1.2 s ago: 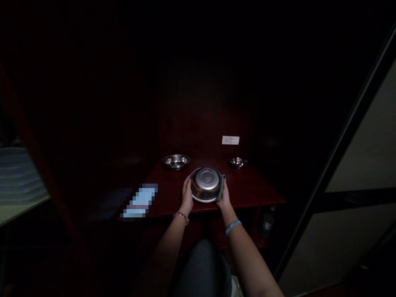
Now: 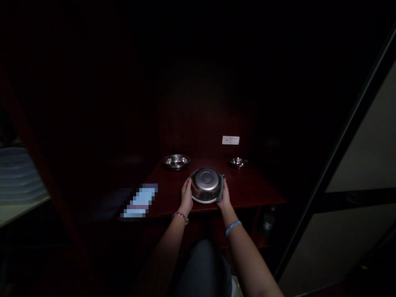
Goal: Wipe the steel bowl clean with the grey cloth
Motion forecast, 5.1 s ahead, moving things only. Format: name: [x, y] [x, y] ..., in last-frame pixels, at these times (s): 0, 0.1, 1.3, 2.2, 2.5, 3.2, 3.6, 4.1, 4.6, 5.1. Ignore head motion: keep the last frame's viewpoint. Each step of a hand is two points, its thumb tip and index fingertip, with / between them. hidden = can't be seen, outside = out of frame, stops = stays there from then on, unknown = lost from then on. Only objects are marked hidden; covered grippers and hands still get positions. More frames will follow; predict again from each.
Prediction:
left hand: [191, 179]/[192, 176] [190, 179]/[192, 176] [189, 179]/[191, 177] [189, 180]/[191, 178] [190, 179]/[192, 176] [195, 180]/[197, 180] [199, 180]/[199, 176] [194, 179]/[195, 176] unknown

